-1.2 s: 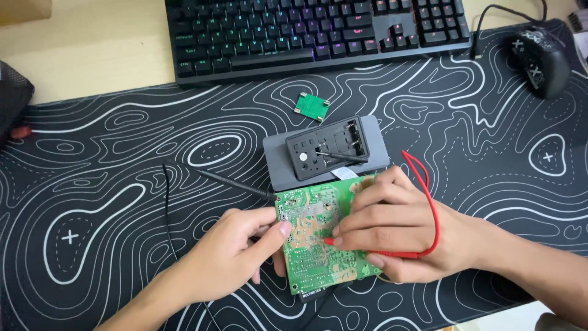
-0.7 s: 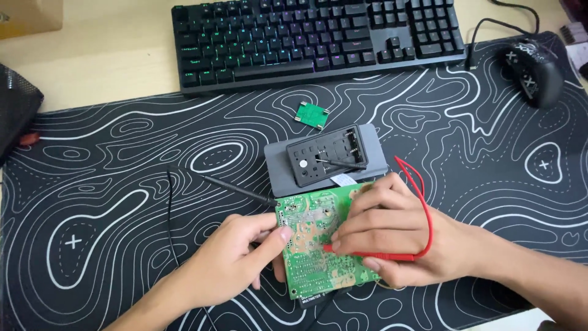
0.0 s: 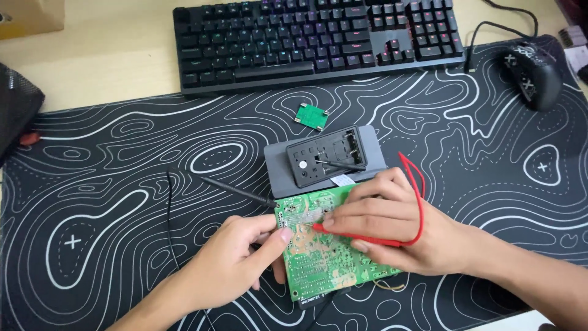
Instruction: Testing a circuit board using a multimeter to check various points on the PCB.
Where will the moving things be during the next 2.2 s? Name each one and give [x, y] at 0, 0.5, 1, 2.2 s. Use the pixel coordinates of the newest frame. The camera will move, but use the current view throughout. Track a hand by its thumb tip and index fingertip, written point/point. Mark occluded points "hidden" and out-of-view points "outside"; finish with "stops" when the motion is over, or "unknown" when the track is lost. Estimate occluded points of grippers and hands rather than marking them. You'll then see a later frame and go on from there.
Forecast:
red multimeter test probe: [358, 237] [358, 250] [361, 253] [367, 263]
right hand: [356, 243]/[325, 226] [356, 256]/[325, 237] [356, 260]/[326, 246] [365, 274]/[331, 265]

